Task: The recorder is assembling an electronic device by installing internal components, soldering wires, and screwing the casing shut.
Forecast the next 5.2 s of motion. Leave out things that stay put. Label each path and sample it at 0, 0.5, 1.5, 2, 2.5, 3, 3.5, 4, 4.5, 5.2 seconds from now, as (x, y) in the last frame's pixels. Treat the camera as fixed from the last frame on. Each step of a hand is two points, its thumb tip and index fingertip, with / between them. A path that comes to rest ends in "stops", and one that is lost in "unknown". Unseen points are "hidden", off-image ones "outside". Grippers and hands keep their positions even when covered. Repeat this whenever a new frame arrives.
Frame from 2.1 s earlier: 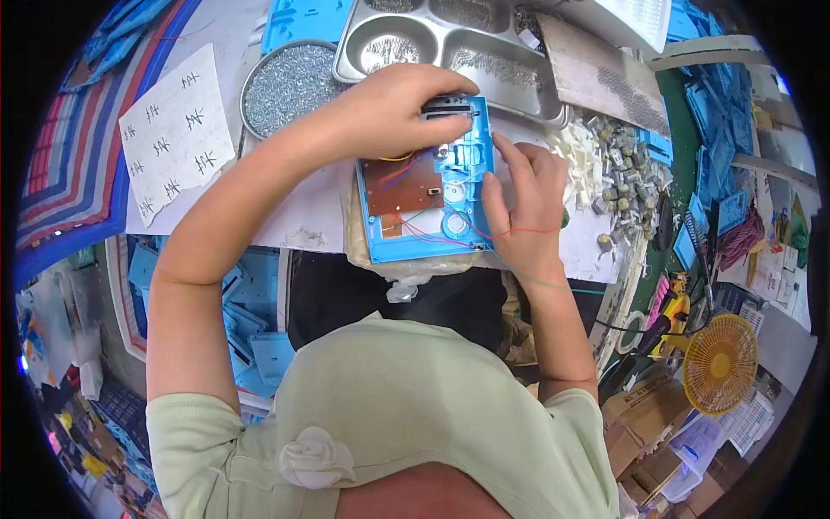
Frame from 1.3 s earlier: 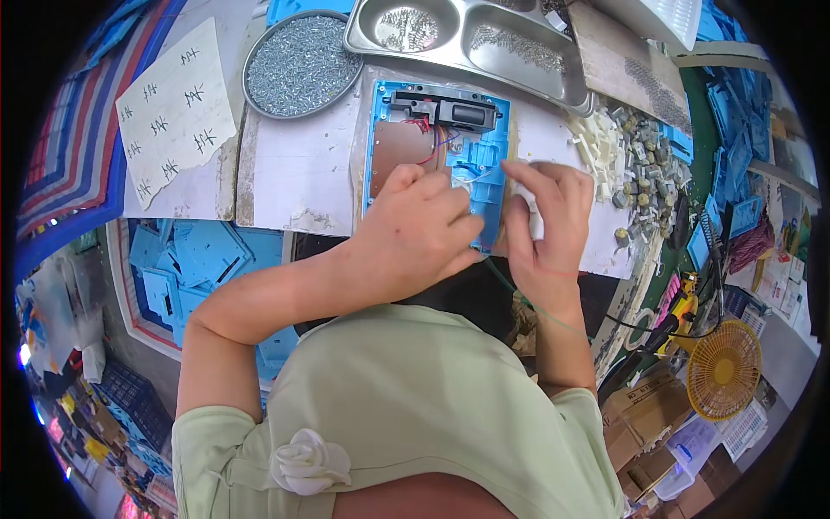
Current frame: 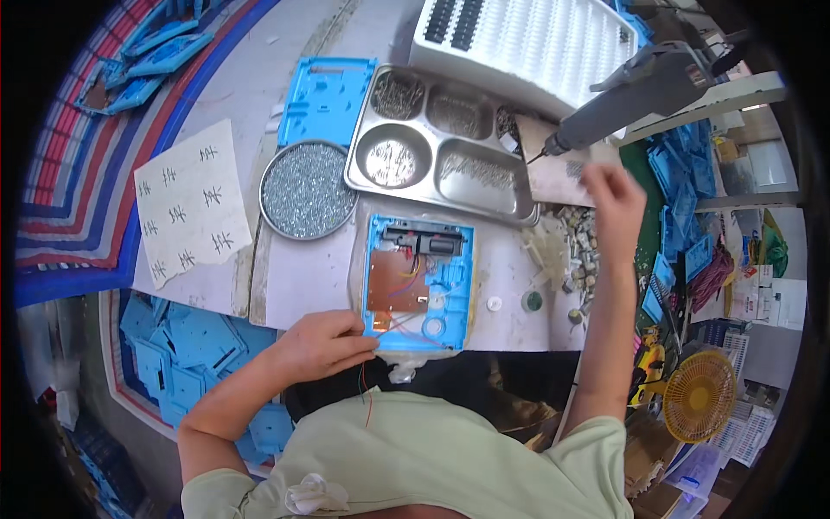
white plastic latch piece: hidden hidden hidden hidden hidden (573, 266) (552, 285) (498, 329) (518, 326) (511, 333)
small metal spring: hidden hidden hidden hidden hidden hidden (482, 183) (459, 323) (493, 331) (481, 336)
left hand: (367, 360)/(372, 348) (366, 362)/(371, 349) (358, 356)/(368, 342) (358, 359)/(366, 344) (473, 182)/(470, 171) (457, 168)/(455, 161) (478, 190)/(482, 181) (439, 322)/(450, 322) (446, 301)/(445, 291) (442, 300)/(440, 295)
right hand: (583, 172)/(582, 171) outside (441, 333)/(442, 325) (511, 277)/(520, 265) (556, 250)/(560, 231) (563, 269)/(570, 252) (544, 292)/(559, 270) (481, 341)/(498, 321) (523, 337)/(507, 313) (509, 344)/(507, 319)

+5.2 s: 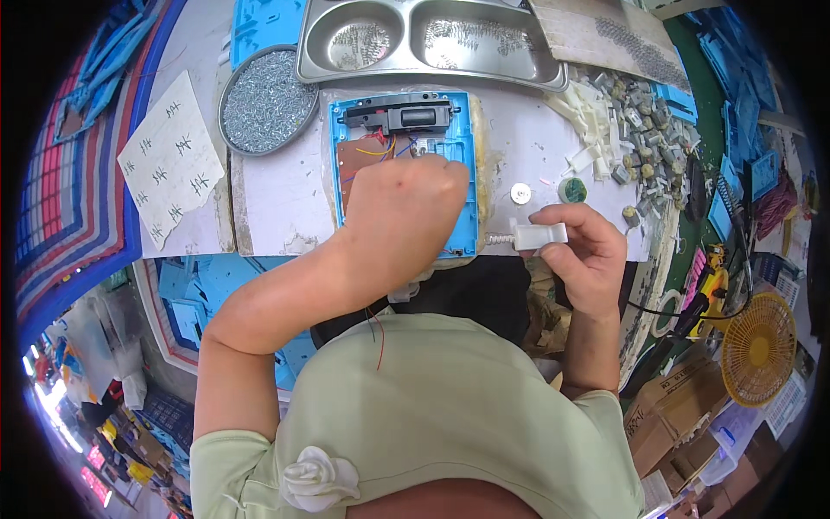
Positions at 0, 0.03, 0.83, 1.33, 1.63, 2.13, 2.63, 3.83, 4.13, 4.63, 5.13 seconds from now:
white plastic latch piece: (538, 235) (539, 234) (445, 194) (445, 194) (449, 192) (437, 189) (449, 189) stops
small silver motor: (630, 215) (630, 215) (630, 215) (630, 215) (630, 215) (630, 215) (621, 203) (625, 196) (603, 192) (579, 187) (519, 214)
left hand: (450, 194)/(445, 187) (450, 195)/(445, 188) (416, 179)/(409, 172) (422, 182)/(412, 175) (415, 180)/(407, 176) (413, 181)/(402, 175) (476, 246)/(485, 211) (593, 35)/(576, 22) (595, 34)/(591, 28) (549, 186)/(565, 174) (488, 237)/(496, 200)
right hand: (538, 249)/(534, 215) (537, 248)/(534, 214) (469, 213)/(465, 186) (465, 212)/(470, 186) (464, 207)/(468, 179) (463, 210)/(464, 182) (616, 217)/(630, 199) (622, 214)/(623, 172) (597, 210)/(604, 178) (581, 202)/(579, 169) (518, 238)/(514, 185)

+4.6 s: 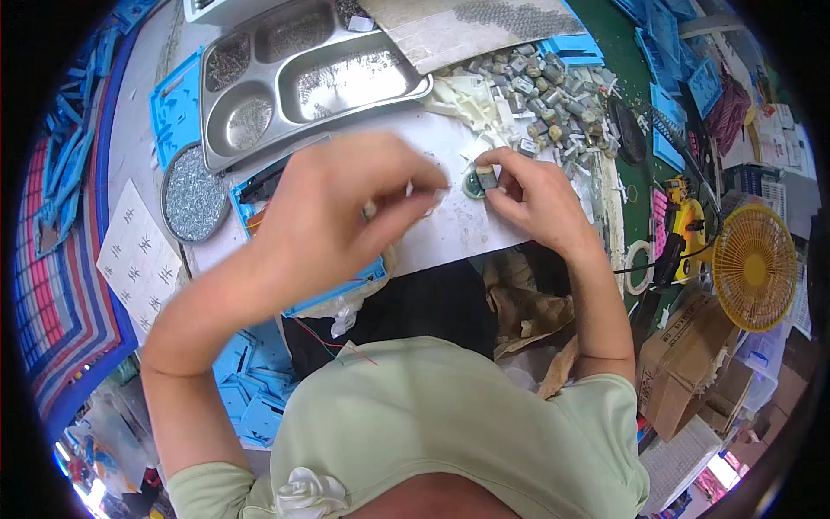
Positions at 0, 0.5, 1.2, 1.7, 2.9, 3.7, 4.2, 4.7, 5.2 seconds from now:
small silver motor: (486, 176) (407, 229) (386, 246) (354, 276) (358, 181) (366, 168) (346, 190) stops
left hand: (416, 195)/(425, 179) (391, 259)/(382, 225) (361, 264)/(356, 258) (339, 283)/(332, 274) (331, 254)/(326, 239) (339, 244)/(334, 235) (326, 298)/(321, 284) (285, 252)/(261, 226) (266, 236)/(258, 228)
right hand: (495, 190)/(481, 159) (415, 252)/(402, 203) (393, 266)/(382, 226) (370, 288)/(346, 275) (370, 193)/(356, 165) (377, 185)/(365, 158) (361, 197)/(347, 175) (362, 195)/(340, 168) (337, 202)/(321, 194)

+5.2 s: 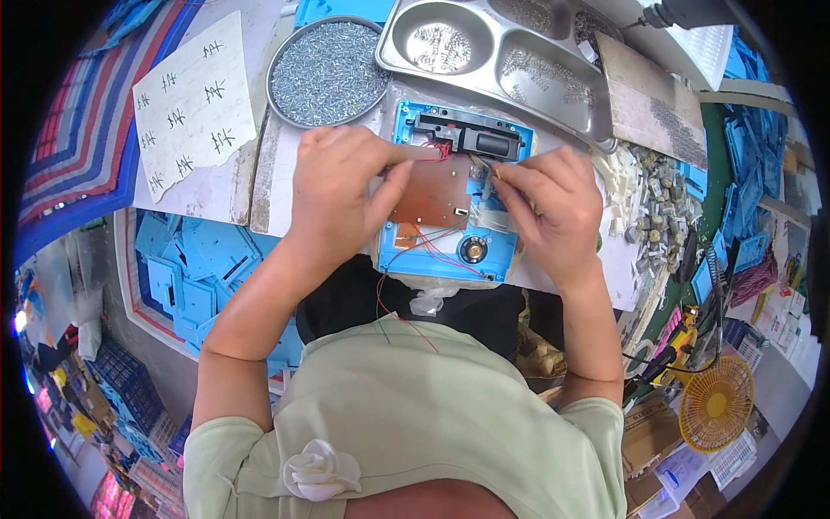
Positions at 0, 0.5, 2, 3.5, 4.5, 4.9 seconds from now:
black soldering iron: (717, 288) (717, 288) (709, 339) (589, 282) (590, 269) (588, 265)
left hand: (400, 171)/(405, 159) (470, 183)/(483, 163) (489, 198)/(496, 189) (490, 198)/(499, 189) (493, 186)/(506, 179) (491, 187)/(505, 178)
right hand: (497, 188)/(498, 175) (506, 190)/(507, 177) (700, 371)/(698, 360) (575, 296)/(590, 274) (572, 284)/(587, 261) (569, 282)/(586, 260)

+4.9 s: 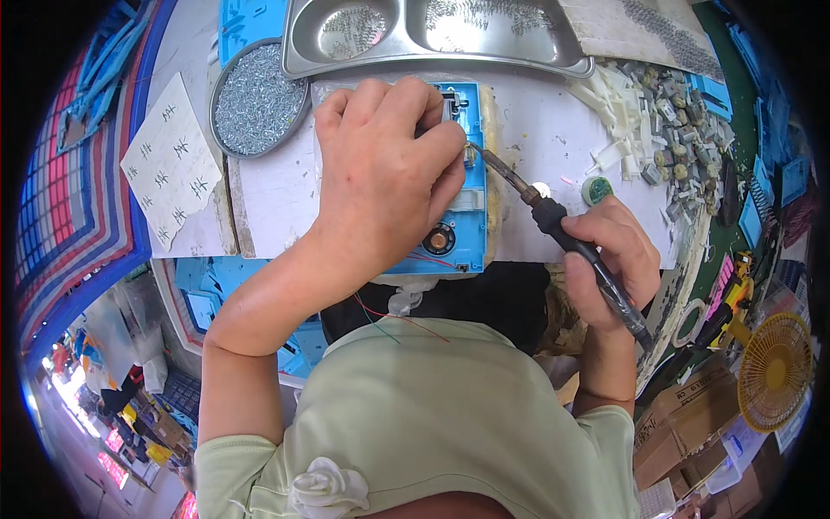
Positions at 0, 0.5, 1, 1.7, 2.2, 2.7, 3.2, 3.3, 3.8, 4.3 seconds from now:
black soldering iron: (563, 231) (550, 235) (582, 247) (591, 244) (585, 244) (587, 220) (459, 73) (454, 68) (441, 64) (454, 65)
left hand: (442, 158)/(449, 144) (443, 158)/(451, 147) (444, 157)/(449, 150) (446, 154)/(447, 152) (450, 162)/(447, 149) (358, 168)/(356, 150) (403, 141)/(400, 136) (403, 141)/(400, 138) (399, 139)/(403, 138) (399, 145)/(399, 145)
right hand: (562, 252)/(575, 221) (550, 253)/(562, 226) (580, 267)/(595, 238) (587, 265)/(604, 236) (583, 266)/(599, 236) (588, 244)/(603, 209) (441, 127)/(439, 45) (432, 115)/(424, 34) (414, 121)/(408, 30) (425, 107)/(436, 17)

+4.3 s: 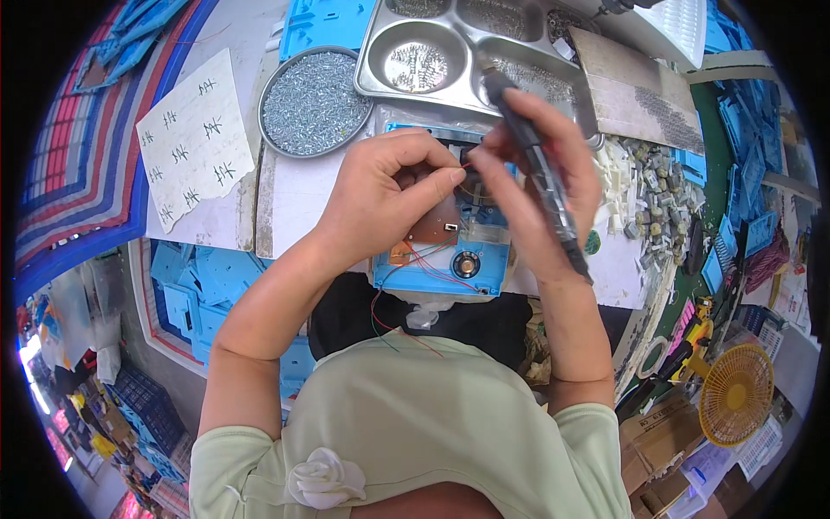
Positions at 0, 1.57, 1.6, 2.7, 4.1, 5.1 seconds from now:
black soldering iron: (521, 130) (537, 247) (537, 246) (542, 243) (562, 253) (573, 222)
left hand: (451, 180)/(449, 180) (443, 176)/(431, 178) (443, 176)/(431, 178) (444, 176)/(430, 181) (446, 176)/(432, 181) (468, 235)/(473, 225)
right hand: (489, 155)/(520, 90) (529, 263)/(531, 248) (529, 263)/(531, 248) (537, 259)/(536, 243) (552, 273)/(562, 251) (538, 259)/(567, 215)

